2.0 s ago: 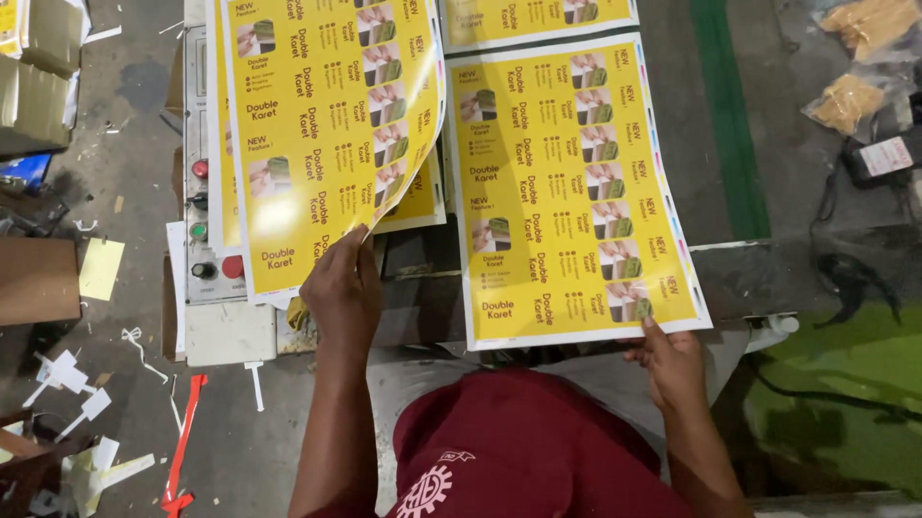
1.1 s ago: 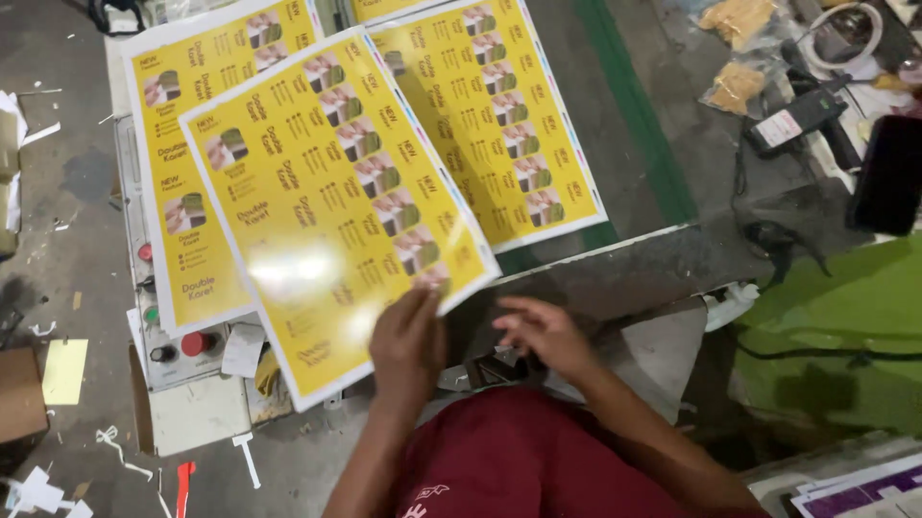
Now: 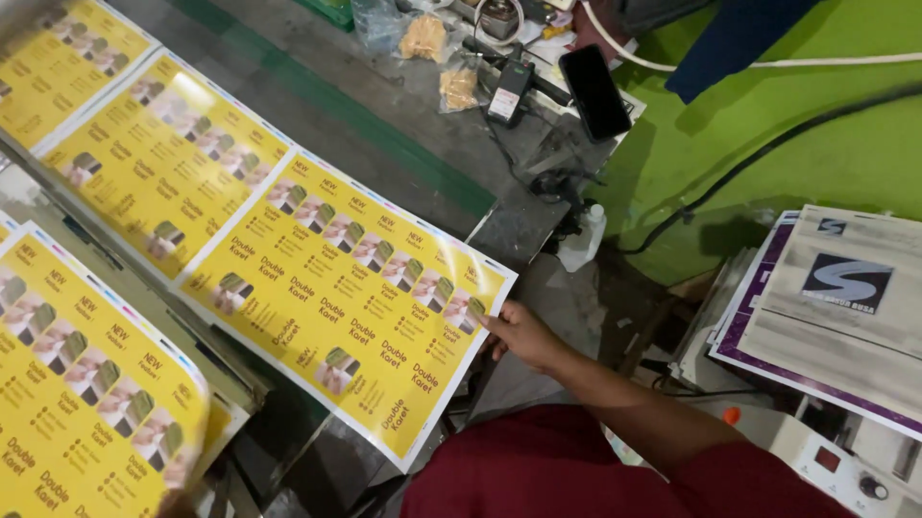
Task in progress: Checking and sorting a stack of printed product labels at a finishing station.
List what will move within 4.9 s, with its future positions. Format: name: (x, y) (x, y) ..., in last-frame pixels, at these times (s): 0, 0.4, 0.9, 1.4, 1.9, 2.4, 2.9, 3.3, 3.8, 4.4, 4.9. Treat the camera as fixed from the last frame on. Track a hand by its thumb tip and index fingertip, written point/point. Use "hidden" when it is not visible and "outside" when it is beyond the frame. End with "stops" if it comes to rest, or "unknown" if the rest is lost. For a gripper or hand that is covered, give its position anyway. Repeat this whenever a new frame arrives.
yellow printed label sheet: (350, 299) (297, 322) (253, 335) (236, 282) (28, 299) (28, 299) (28, 299) (28, 299) (28, 299) (28, 299) hidden
yellow printed label sheet: (79, 396) outside outside outside (11, 497) (216, 355) (328, 314) (285, 326) (255, 311) (10, 318) (10, 318)
yellow printed label sheet: hidden outside outside outside outside outside (6, 441) outside outside (87, 468) (239, 333)
left hand: (234, 451)/(217, 449) (196, 484)/(191, 479) (193, 485)/(188, 473) (192, 480)/(187, 471) (349, 398)/(341, 378) (201, 435)/(182, 429) (203, 466)/(194, 451) (200, 458)/(196, 445) (161, 481)/(160, 467) (372, 399)/(362, 385) unknown
right hand: (485, 319)/(479, 319) (488, 322)/(484, 320) (475, 320)/(476, 319) (420, 275)/(419, 274) (388, 382)/(376, 366) (449, 308)/(445, 304) (512, 305)/(511, 305) (492, 307)/(492, 309) (456, 295)/(451, 289) (393, 359)/(386, 341) (449, 304)/(441, 285)

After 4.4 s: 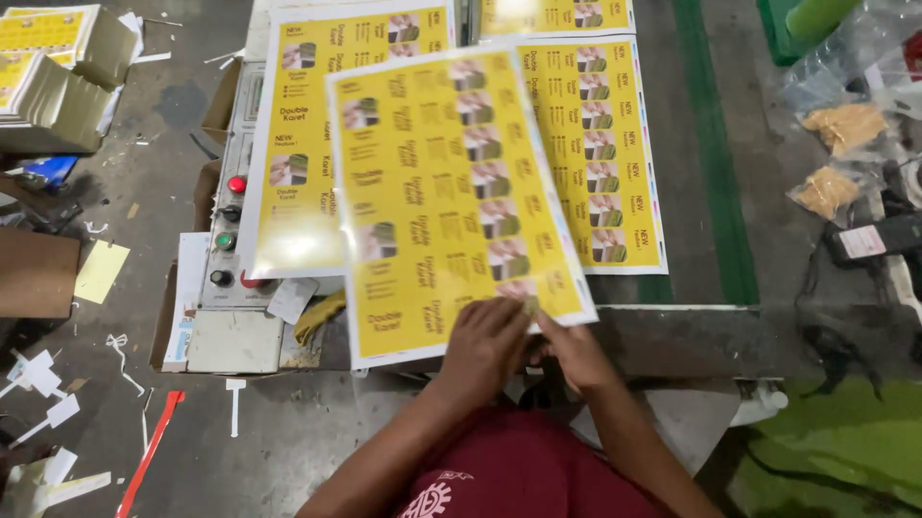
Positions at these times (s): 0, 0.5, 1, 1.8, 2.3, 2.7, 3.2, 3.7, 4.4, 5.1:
yellow printed label sheet: (454, 204) (526, 203) (585, 237) (600, 231) (575, 203) (554, 146) (558, 69) stops
yellow printed label sheet: (310, 144) (310, 144) (310, 144) (310, 144) (356, 137) (351, 132) (369, 137) (465, 177) (582, 222) (567, 170)
yellow printed label sheet: hidden hidden hidden hidden hidden hidden (283, 109) (283, 109) (361, 141) (360, 139)
right hand: (541, 319)/(541, 301) (619, 322)/(622, 302) (671, 350)/(667, 343) (683, 363)/(680, 350) (654, 330)/(654, 325) (619, 285)/(620, 277) (544, 282)/(539, 269) (581, 299)/(578, 289) (669, 349)/(666, 347) (635, 281)/(635, 274)

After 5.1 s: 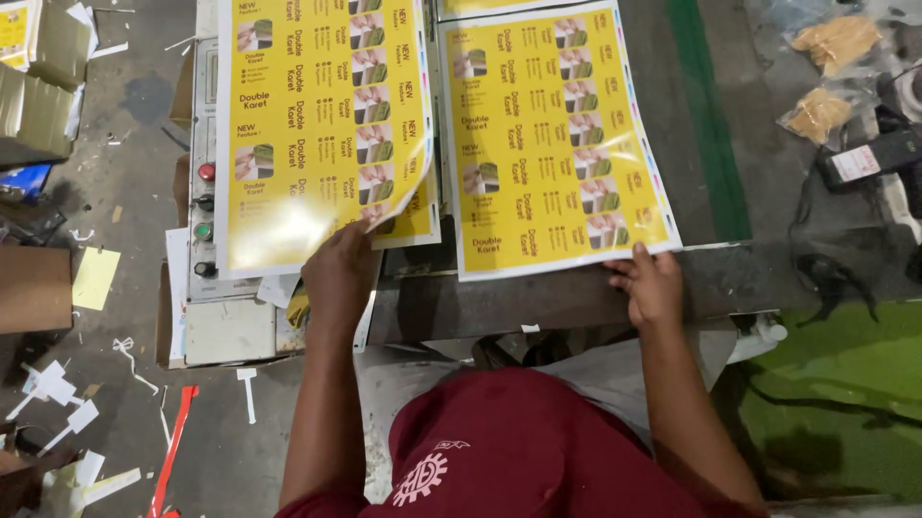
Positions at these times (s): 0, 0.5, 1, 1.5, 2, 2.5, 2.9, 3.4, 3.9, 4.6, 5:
yellow printed label sheet: (555, 141) (531, 43) (531, 43) (531, 43) (531, 43) (531, 43) hidden hidden hidden hidden hidden
yellow printed label sheet: (326, 127) (345, 146) (451, 171) (569, 203) (576, 198) (559, 166) (551, 125) (529, 63) stops
yellow printed label sheet: hidden (233, 161) (233, 161) (323, 123) (332, 138) (335, 141) (331, 135) (414, 172) (502, 187) (583, 208) (569, 195)
yellow printed label sheet: hidden hidden hidden hidden hidden hidden hidden (237, 139) (237, 139) (335, 121) (346, 135)
left hand: (368, 239)/(370, 224) (429, 260)/(432, 240) (472, 281)/(460, 248) (384, 254)/(379, 228) (379, 228)/(376, 222) (379, 238)/(379, 230) (375, 247)/(376, 237) (528, 299)/(520, 284) (396, 235)/(379, 211) (361, 222)/(355, 223) (387, 238)/(381, 232)
right hand: (641, 246)/(641, 239) (569, 278)/(564, 260) (564, 272)/(560, 264) (669, 306)/(666, 303) (664, 320)/(660, 318) (642, 280)/(639, 274) (636, 253)/(641, 241) (546, 293)/(538, 283) (642, 299)/(639, 291) (683, 335)/(679, 332) (658, 327)/(655, 321)

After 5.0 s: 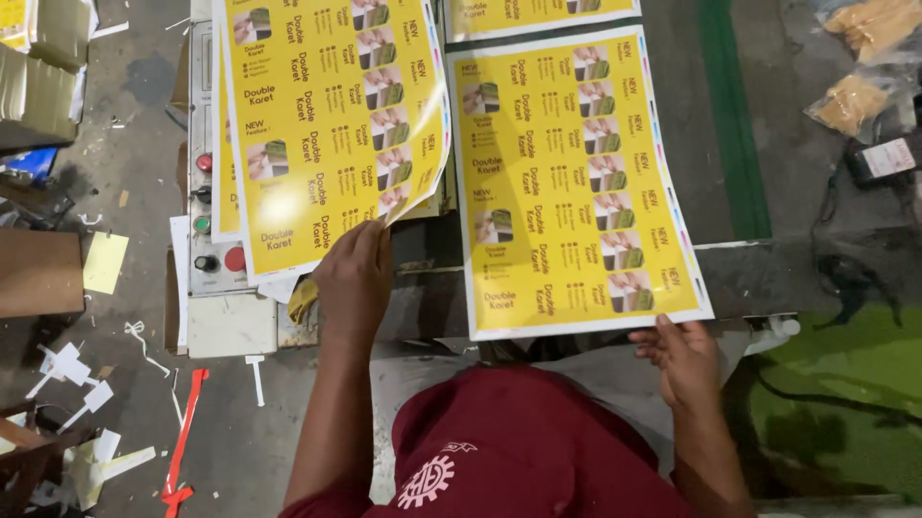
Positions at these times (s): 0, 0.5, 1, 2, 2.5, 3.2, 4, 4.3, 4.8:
yellow printed label sheet: (576, 184) (561, 126) (543, 22) (543, 22) (543, 22) (543, 22) hidden hidden hidden
yellow printed label sheet: (337, 127) (330, 119) (440, 167) (604, 188) (580, 194) (554, 18) stops
yellow printed label sheet: hidden hidden (267, 90) (322, 112) (336, 133) (329, 124) (492, 190) (555, 191) (595, 195)
yellow printed label sheet: hidden hidden hidden hidden hidden hidden (297, 102) (297, 102) (326, 116)
left hand: (386, 229)/(380, 222) (380, 234)/(376, 228) (533, 295)/(524, 283) (391, 237)/(387, 212) (391, 228)/(384, 220) (383, 240)/(388, 228) (435, 241)/(422, 228) (410, 247)/(370, 202) (365, 208)/(361, 201)
right hand: (664, 319)/(661, 313) (645, 257)/(651, 246) (536, 296)/(533, 280) (674, 320)/(669, 318) (656, 329)/(649, 327) (633, 280)/(636, 260) (614, 294)/(607, 284) (671, 307)/(667, 299) (685, 324)/(682, 320)

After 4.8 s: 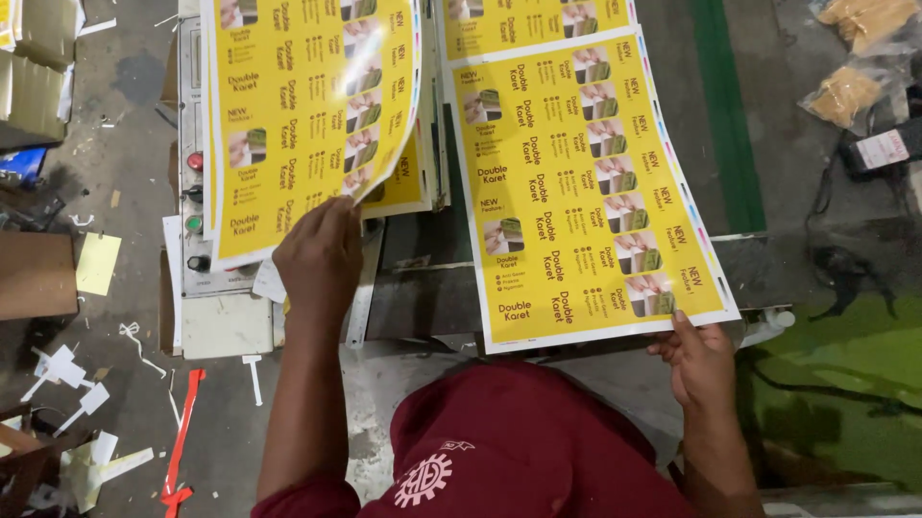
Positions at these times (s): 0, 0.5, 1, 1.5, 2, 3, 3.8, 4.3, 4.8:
yellow printed label sheet: (588, 190) (570, 185) (554, 138) (587, 76) (587, 76) (587, 76) (587, 76) hidden hidden
yellow printed label sheet: (314, 115) (329, 137) (316, 137) (406, 161) (489, 180) (577, 192) (552, 132) (534, 12) (534, 12)
yellow printed label sheet: hidden hidden hidden (262, 107) (262, 107) (314, 115) (316, 122) (413, 158) (497, 177)
left hand: (357, 207)/(352, 200) (386, 234)/(385, 226) (376, 233)/(375, 222) (506, 279)/(507, 261) (405, 228)/(392, 201) (352, 201)/(349, 201) (366, 233)/(361, 227) (521, 288)/(521, 281) (399, 224)/(392, 205)
right hand: (682, 317)/(678, 313) (653, 316)/(646, 318) (632, 257)/(632, 245) (536, 297)/(530, 272) (611, 292)/(604, 283) (664, 318)/(658, 320) (625, 262)/(624, 249) (535, 295)/(530, 281) (625, 293)/(619, 282)

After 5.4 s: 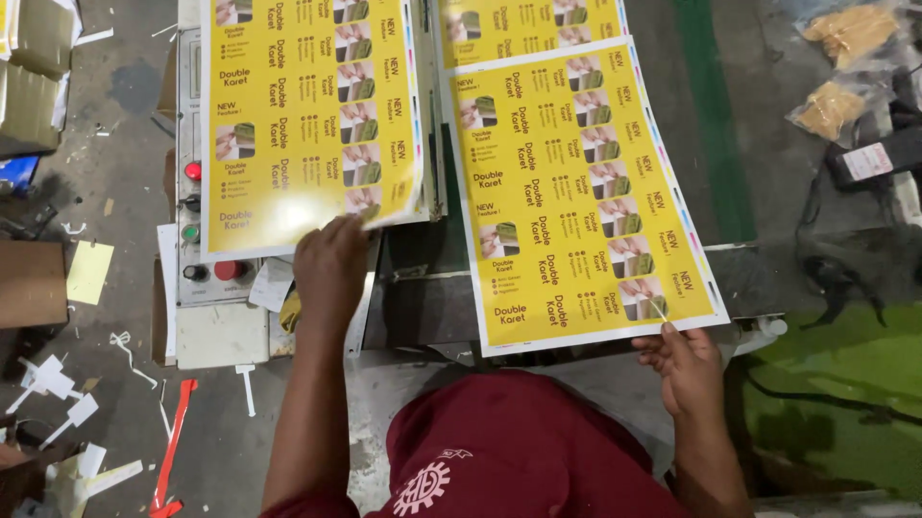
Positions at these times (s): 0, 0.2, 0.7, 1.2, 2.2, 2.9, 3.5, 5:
yellow printed label sheet: (579, 196) (576, 197) (564, 187) (529, 20) (529, 20) (529, 20) (529, 20) hidden
yellow printed label sheet: (311, 118) (313, 121) (329, 135) (321, 131) (514, 174) (581, 197) (565, 178) (538, 1)
yellow printed label sheet: hidden hidden hidden hidden (288, 100) (309, 121) (327, 131) (548, 189)
left hand: (366, 234)/(361, 217) (344, 212)/(341, 203) (370, 234)/(367, 228) (372, 243)/(372, 234) (394, 224)/(377, 200) (351, 211)/(349, 207) (381, 233)/(378, 227) (399, 236)/(363, 197)
right hand: (670, 327)/(663, 320) (663, 329)/(657, 322) (643, 325)/(638, 317) (625, 271)/(629, 258) (623, 297)/(615, 291) (658, 326)/(652, 326) (633, 308)/(630, 305) (649, 304)/(644, 300)

